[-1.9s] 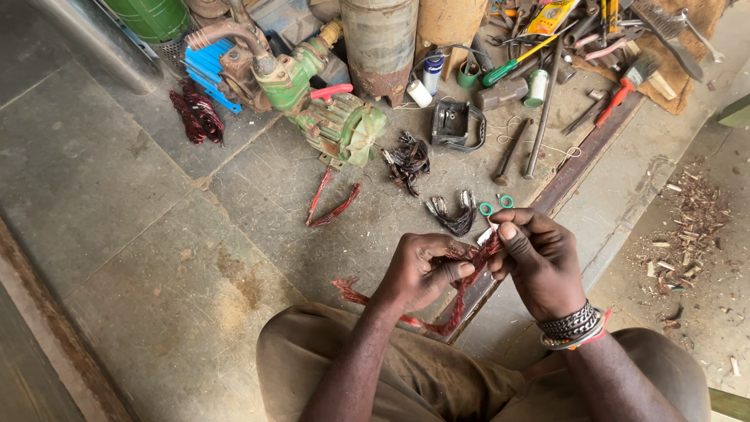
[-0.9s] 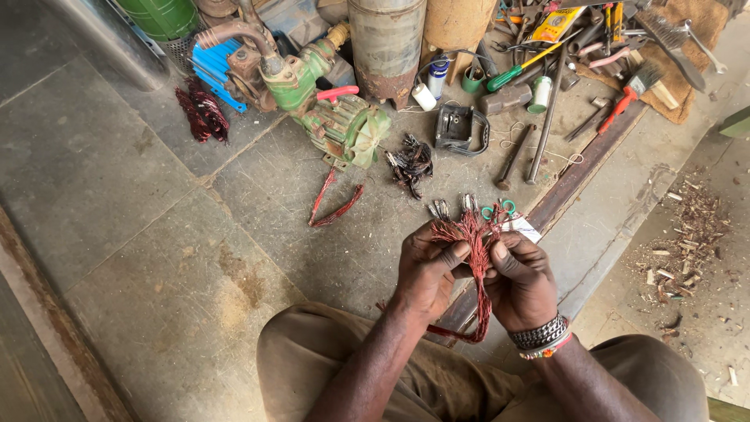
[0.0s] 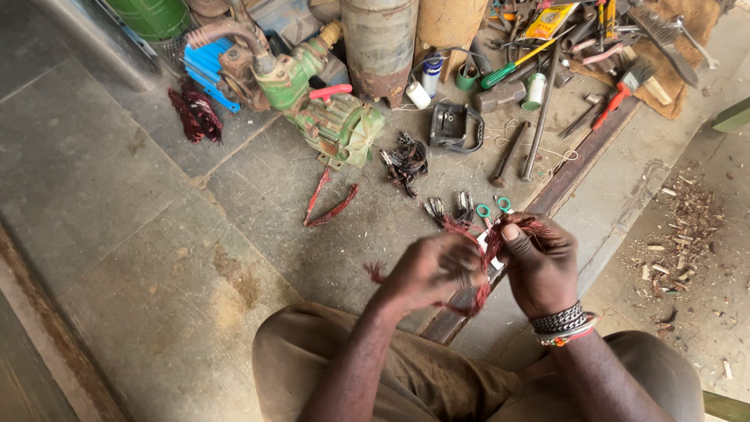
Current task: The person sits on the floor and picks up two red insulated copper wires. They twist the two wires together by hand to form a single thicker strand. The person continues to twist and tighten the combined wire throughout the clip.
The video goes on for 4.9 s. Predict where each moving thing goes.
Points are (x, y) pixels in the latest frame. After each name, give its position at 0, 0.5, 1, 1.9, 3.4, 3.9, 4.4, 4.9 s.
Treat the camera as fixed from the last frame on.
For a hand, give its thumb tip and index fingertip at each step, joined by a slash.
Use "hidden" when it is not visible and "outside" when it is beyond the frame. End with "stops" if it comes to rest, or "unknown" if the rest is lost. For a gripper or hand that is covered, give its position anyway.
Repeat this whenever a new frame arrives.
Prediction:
long frayed red copper wire bundle: (480, 293) (454, 244) (456, 254) (455, 295) (435, 289) (449, 259) (450, 267) (451, 279)
left hand: (481, 274)/(475, 255) (455, 251)/(457, 227) (454, 248)/(458, 226) (474, 256)/(478, 268) (437, 238)/(439, 227) (440, 216)/(443, 209) (455, 225)/(455, 219) (461, 237)/(459, 232)
right hand: (508, 231)/(506, 220) (464, 257)/(460, 249) (468, 263)/(459, 257) (490, 239)/(485, 226) (473, 227)/(458, 212) (477, 217)/(473, 214) (472, 217)/(468, 215) (474, 231)/(477, 226)

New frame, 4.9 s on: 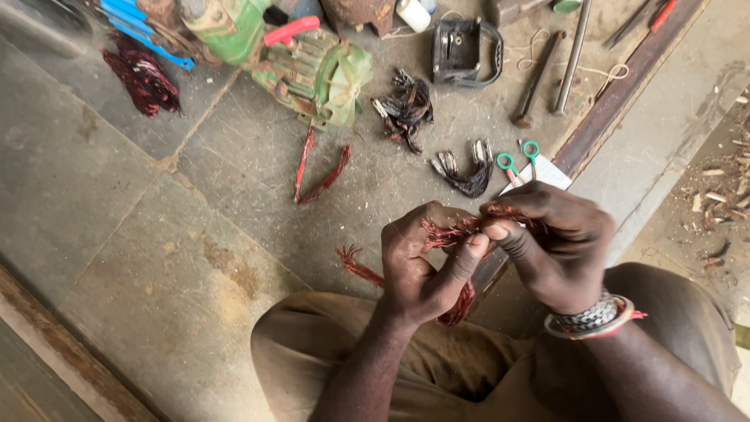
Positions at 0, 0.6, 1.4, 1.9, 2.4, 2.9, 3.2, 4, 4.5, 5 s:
long frayed red copper wire bundle: (465, 293) (463, 302) (442, 245) (426, 245) (455, 279) (488, 234) (473, 229) (469, 228) (463, 224) (439, 220)
left hand: (476, 241)/(473, 233) (450, 249)/(449, 255) (460, 239)/(458, 229) (447, 242)/(438, 218) (443, 239)/(440, 210) (488, 256)/(492, 237) (481, 244)/(482, 236) (477, 242)/(477, 230) (462, 234)/(468, 221) (433, 216)/(437, 211)
right hand: (493, 224)/(496, 216) (499, 229)/(491, 228) (479, 242)/(484, 229) (475, 249)/(495, 202) (495, 234)/(525, 172) (548, 193)/(561, 172) (550, 198)/(544, 178) (527, 206)/(519, 208) (514, 212)/(506, 206) (496, 230)/(482, 219)

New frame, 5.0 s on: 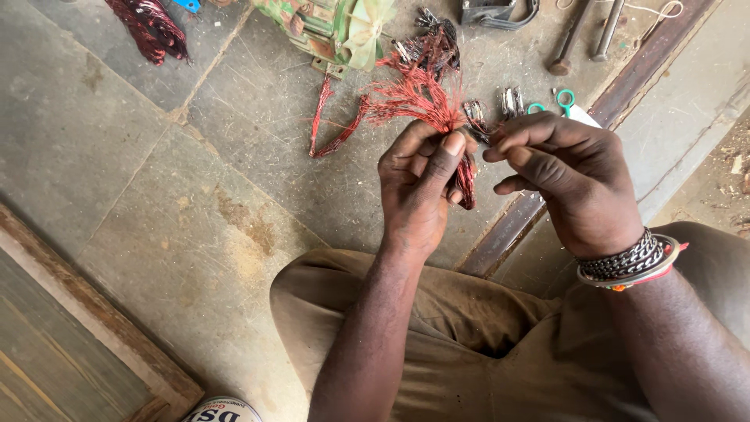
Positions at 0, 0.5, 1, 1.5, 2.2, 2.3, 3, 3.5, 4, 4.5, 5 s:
long frayed red copper wire bundle: (459, 147) (473, 148) (470, 157) (468, 154) (471, 157) (472, 157) (477, 158) (472, 159) (473, 162) (478, 161) (483, 160)
left hand: (453, 142)/(457, 138) (469, 145)/(473, 139) (464, 142)/(466, 140) (462, 140)/(463, 140) (465, 141)/(467, 135) (463, 142)/(463, 138) (472, 144)/(471, 142) (466, 142)/(464, 145) (466, 144)/(468, 141) (475, 148)/(477, 141) (481, 157)/(482, 152)
right hand: (522, 154)/(507, 145) (524, 138)/(513, 128) (497, 169)/(488, 155) (528, 138)/(533, 131) (502, 160)/(493, 153) (509, 158)/(499, 145) (525, 141)/(511, 133) (512, 156)/(500, 143) (501, 165)/(494, 168) (513, 135)/(510, 132) (543, 119)/(531, 110)

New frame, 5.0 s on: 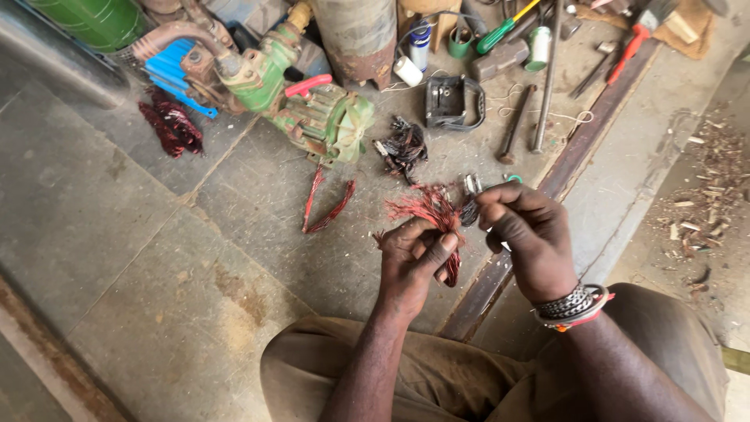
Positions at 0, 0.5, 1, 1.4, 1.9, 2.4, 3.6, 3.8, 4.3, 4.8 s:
left hand: (451, 238)/(452, 234) (452, 235)/(454, 233) (463, 242)/(460, 246) (450, 233)/(453, 228) (468, 242)/(465, 248) (455, 234)/(457, 230) (469, 240)/(465, 246) stops
right hand: (494, 210)/(484, 203) (495, 211)/(486, 215) (499, 203)/(497, 197) (482, 239)/(482, 236) (491, 213)/(491, 208) (494, 225)/(492, 223) (487, 211)/(486, 203) (490, 210)/(491, 207) (484, 213)/(485, 201) (485, 213)/(486, 203)

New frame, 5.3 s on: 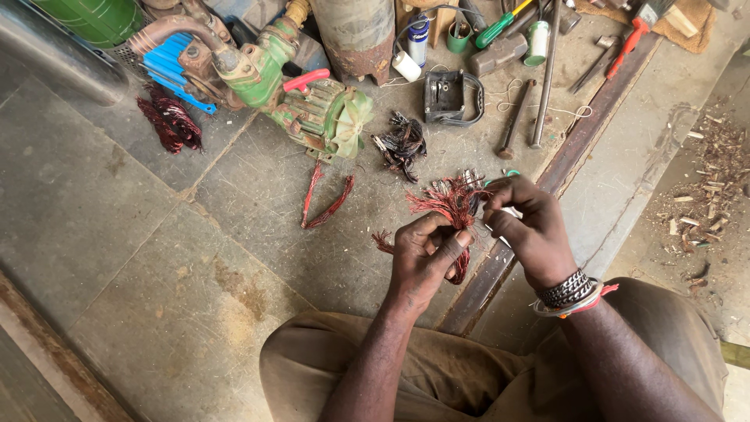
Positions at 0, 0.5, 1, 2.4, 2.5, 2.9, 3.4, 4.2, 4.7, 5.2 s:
long frayed red copper wire bundle: (463, 238) (462, 238) (459, 237) (453, 234) (454, 235) (453, 233) (458, 239) (449, 255) (456, 259) (458, 257)
left hand: (467, 234)/(460, 238) (466, 234)/(459, 238) (461, 230)/(459, 231) (458, 234)/(452, 237) (462, 234)/(452, 239) (458, 229)/(455, 221) (462, 233)/(452, 223) (441, 221)/(442, 230) (453, 226)/(458, 225) (445, 219)/(452, 215)
right hand: (490, 217)/(490, 212) (488, 219)/(487, 213) (500, 224)/(494, 225) (511, 197)/(507, 180) (505, 205)/(503, 185) (492, 209)/(485, 213) (479, 222)/(471, 211) (489, 227)/(483, 222) (473, 224)/(467, 215) (486, 227)/(476, 222)

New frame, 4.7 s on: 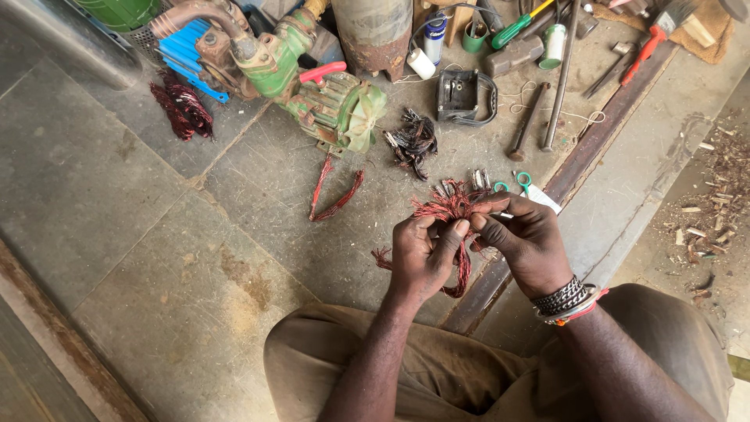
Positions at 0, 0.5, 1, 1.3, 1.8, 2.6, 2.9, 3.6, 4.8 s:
long frayed red copper wire bundle: (463, 256) (465, 254) (436, 240) (455, 253) (499, 278) (448, 257) (458, 263) stops
left hand: (462, 222)/(467, 222) (453, 216)/(461, 212) (420, 205)/(423, 209) (448, 213)/(451, 219) (504, 267)/(507, 266) (442, 217)/(443, 217) (461, 226)/(460, 224) (470, 233)/(466, 224) (465, 232)/(462, 226)
right hand: (482, 221)/(475, 212) (495, 224)/(485, 219) (519, 244)/(506, 256) (483, 221)/(476, 206) (490, 203)/(491, 203) (468, 243)/(463, 235) (481, 219)/(483, 217) (479, 228)/(475, 224) (478, 225)/(478, 220)

